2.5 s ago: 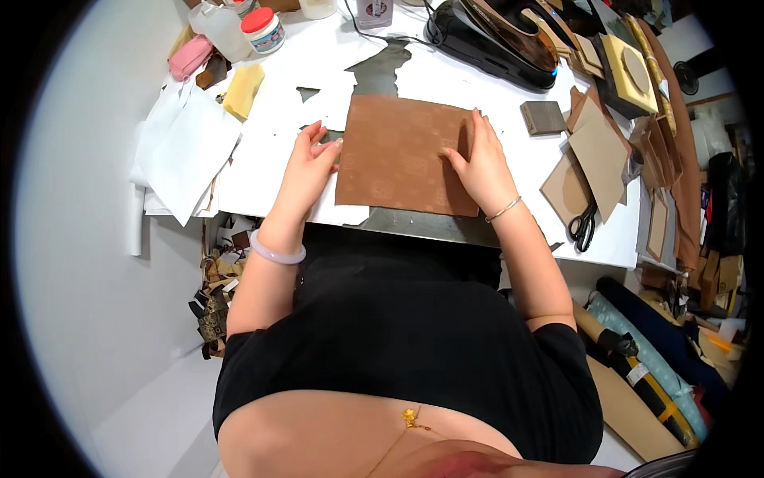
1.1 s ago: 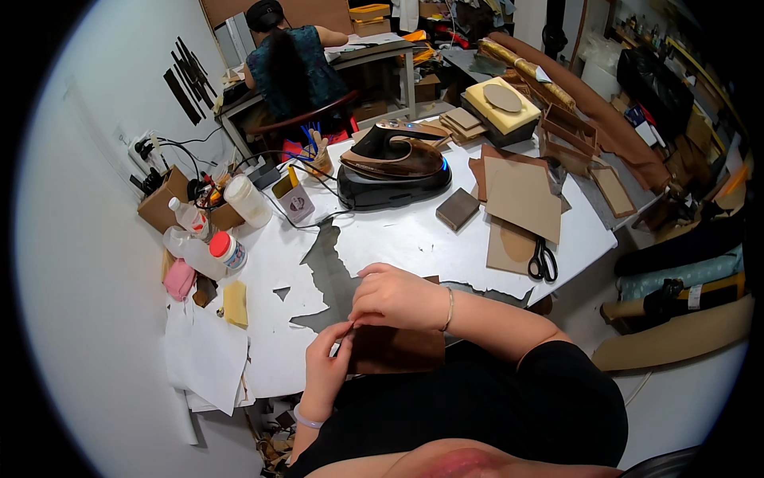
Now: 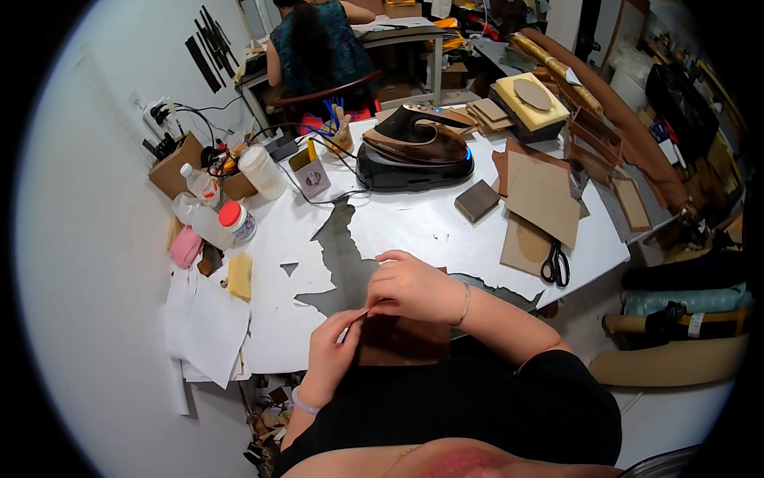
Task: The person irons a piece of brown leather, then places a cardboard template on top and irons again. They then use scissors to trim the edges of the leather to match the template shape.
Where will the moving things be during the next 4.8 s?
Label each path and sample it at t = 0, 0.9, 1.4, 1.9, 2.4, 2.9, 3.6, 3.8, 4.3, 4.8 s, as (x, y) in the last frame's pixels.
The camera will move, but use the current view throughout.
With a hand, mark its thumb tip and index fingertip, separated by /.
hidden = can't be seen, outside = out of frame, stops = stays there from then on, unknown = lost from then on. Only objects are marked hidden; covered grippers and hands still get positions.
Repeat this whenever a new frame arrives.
brown leather sheet: (406, 329) (405, 333) (410, 335) (398, 328) (391, 331) (391, 315) (384, 326) (378, 330) (376, 333) (377, 340)
left hand: (359, 322)/(362, 312) (353, 325)/(356, 317) (354, 327)/(357, 319) (357, 308)/(359, 300) (351, 304)/(356, 296) (337, 288)/(336, 283) (341, 305)/(341, 295) (346, 307)/(344, 296) (345, 314)/(344, 303) (343, 321)/(342, 308)
right hand: (374, 312)/(377, 306) (371, 320)/(371, 312) (372, 326)/(375, 317) (372, 293)/(363, 278) (365, 293)/(365, 269) (398, 172)/(406, 154) (355, 286)/(352, 282) (355, 283)/(358, 281) (355, 299)/(352, 290) (362, 307)/(358, 306)

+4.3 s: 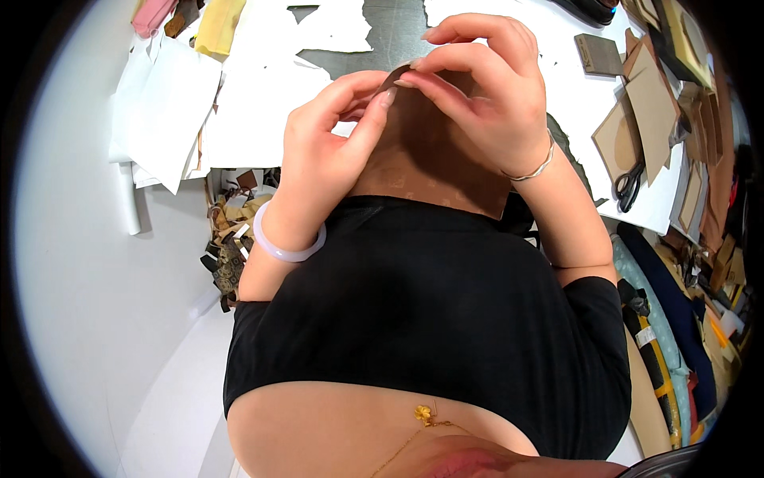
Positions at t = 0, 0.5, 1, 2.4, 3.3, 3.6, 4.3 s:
brown leather sheet: (432, 149) (432, 161) (432, 167) (468, 107) (470, 113) stops
black and bronze cordless iron: hidden hidden hidden (492, 45) (440, 42) stops
left hand: (388, 98)/(390, 79) (382, 109)/(388, 86) (375, 107)/(379, 91) (421, 144)/(417, 109) (405, 149)/(411, 126) (403, 150)/(409, 129) (396, 166)/(409, 148)
right hand: (418, 79)/(427, 62) (425, 97)/(430, 94) (409, 102)/(420, 61) (480, 25)/outside (415, 43)/(447, 9) (414, 42)/(443, 12) (409, 44)/(434, 10)

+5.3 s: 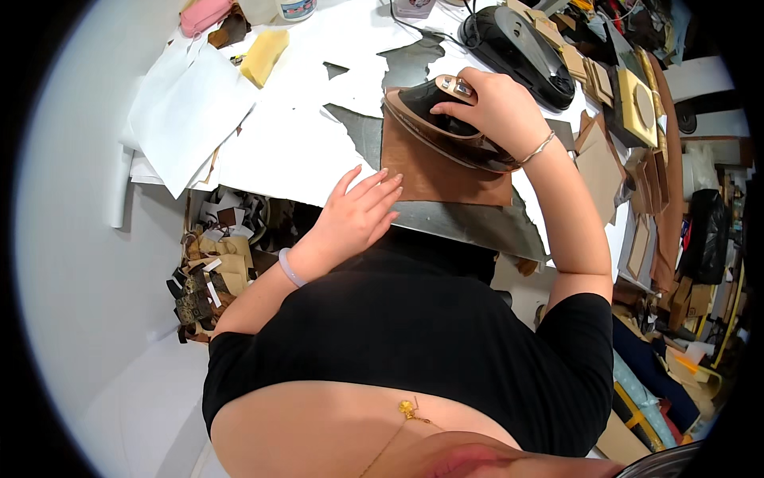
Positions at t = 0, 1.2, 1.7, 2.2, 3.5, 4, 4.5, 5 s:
brown leather sheet: (439, 167) (580, 216) stops
black and bronze cordless iron: (451, 125) (439, 125) (410, 124) (427, 127) (438, 151) (407, 179) (426, 170) (412, 181)
left hand: (391, 213)/(398, 191) (372, 207)/(386, 193) (370, 211)/(381, 202) (377, 211)/(388, 202) (360, 234)/(369, 236) (373, 245)/(382, 247) (363, 246)/(372, 247) (374, 251)/(382, 252)
right hand: (439, 108)/(471, 95) (417, 112)/(443, 95) (377, 117)/(403, 97) (393, 118)/(419, 97) (413, 140)/(442, 121) (374, 169)/(394, 147) (392, 164)/(424, 143) (377, 178)/(403, 147)

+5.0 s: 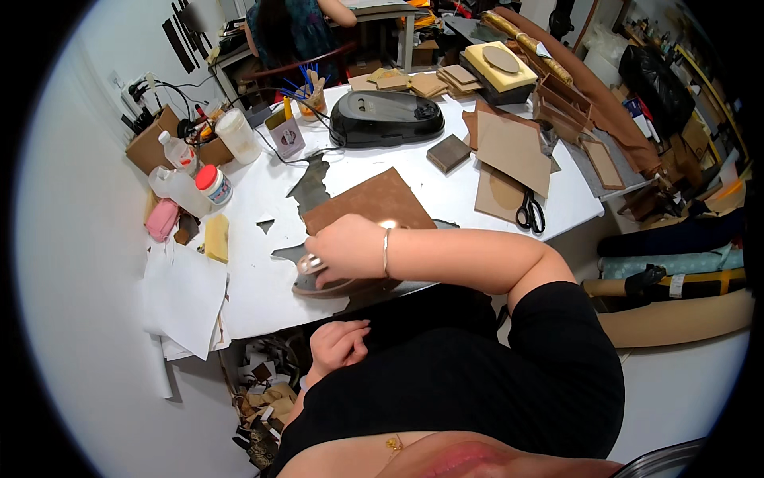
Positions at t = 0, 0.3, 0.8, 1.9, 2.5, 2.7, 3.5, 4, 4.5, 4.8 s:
black and bronze cordless iron: (349, 269) (369, 226) (394, 248) (413, 236) (383, 173) (381, 166) (417, 211) (410, 211) (368, 255) (364, 249)
left hand: (357, 333)/(362, 331) (356, 335)/(362, 332) (358, 332)/(362, 330) (362, 338)/(369, 336) (360, 337)/(366, 335) (362, 336)/(368, 335) (366, 318)/(370, 320) (369, 320)/(373, 321) (365, 328)/(370, 329) (361, 329)/(366, 330)
right hand: (323, 282)/(328, 251) (342, 239)/(350, 208) (361, 267)/(377, 241) (396, 241)/(412, 214) (356, 163)/(377, 144) (352, 162)/(372, 143) (397, 206)/(405, 206) (374, 200)/(393, 192) (340, 265)/(342, 242) (341, 258)/(340, 233)

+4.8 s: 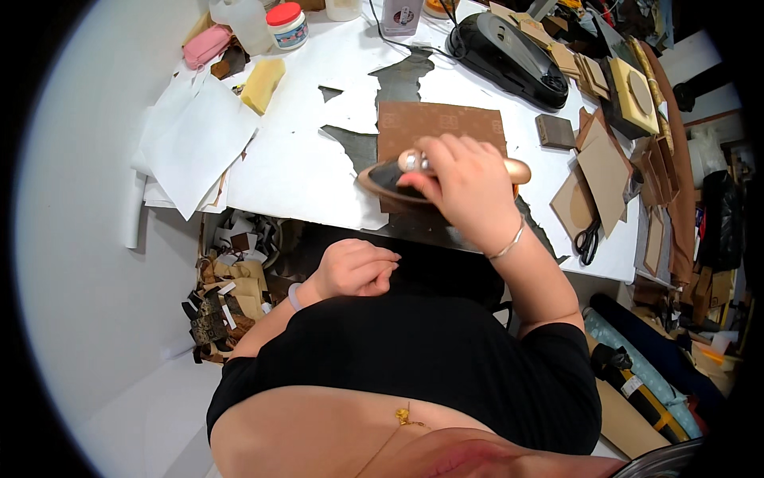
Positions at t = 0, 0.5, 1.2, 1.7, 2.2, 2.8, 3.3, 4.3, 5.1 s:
brown leather sheet: (439, 134) (439, 134) (439, 134) (459, 157) (466, 188) (433, 165) (441, 193) (450, 202) (465, 205)
black and bronze cordless iron: (439, 182) (430, 117) (535, 22) (536, 46) stops
left hand: (384, 263)/(388, 267) (384, 264)/(392, 267) (352, 185)/(337, 160) (390, 181)/(369, 144) (385, 155)/(401, 138) (389, 106)/(382, 88) (435, 142)/(430, 138) (438, 157)/(436, 152) (447, 165)/(444, 161)
right hand: (411, 178)/(426, 150) (392, 85)/(420, 78) (549, 9)/(558, 1) (533, 28)/(543, 19) (414, 170)/(405, 119) (461, 118)/(457, 109) (473, 129)/(472, 114) (475, 140)/(477, 127) (482, 156)/(491, 136)

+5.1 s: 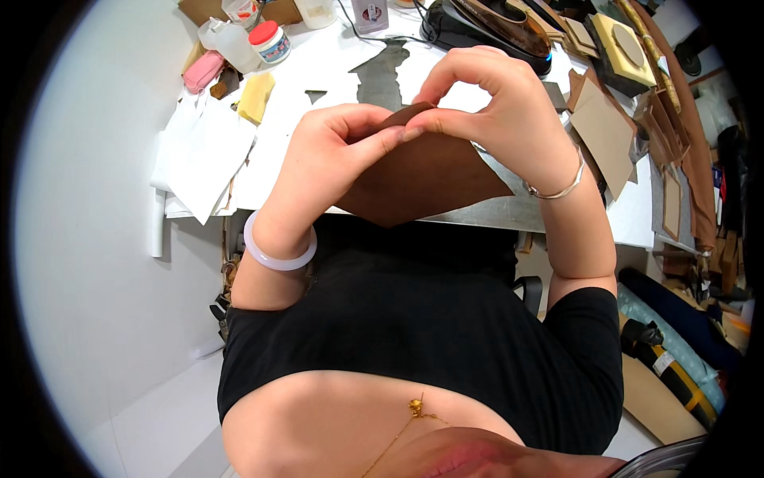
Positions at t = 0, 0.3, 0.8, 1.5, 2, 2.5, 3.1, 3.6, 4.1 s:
brown leather sheet: (418, 167) (414, 167) (415, 169) (408, 164) (395, 176) (405, 195) (378, 169) (395, 151) (401, 148)
white backing paper sheet: hidden hidden hidden hidden hidden (378, 122) (372, 104) (368, 94) (361, 85)
left hand: (400, 135)/(401, 133) (401, 133)/(400, 131) (399, 136)/(399, 132) (396, 124)/(396, 118) (383, 100)/(395, 114) (377, 89)/(378, 110) (344, 68)/(362, 81) (319, 56)/(338, 62) (299, 52)/(318, 51)
right hand: (418, 117)/(426, 98) (427, 106)/(430, 97) (421, 117)/(436, 99) (418, 100)/(423, 88) (408, 122)/(414, 111) (400, 157)/(410, 149) (401, 195)/(408, 188) (412, 204)/(421, 196) (425, 213)/(433, 205)

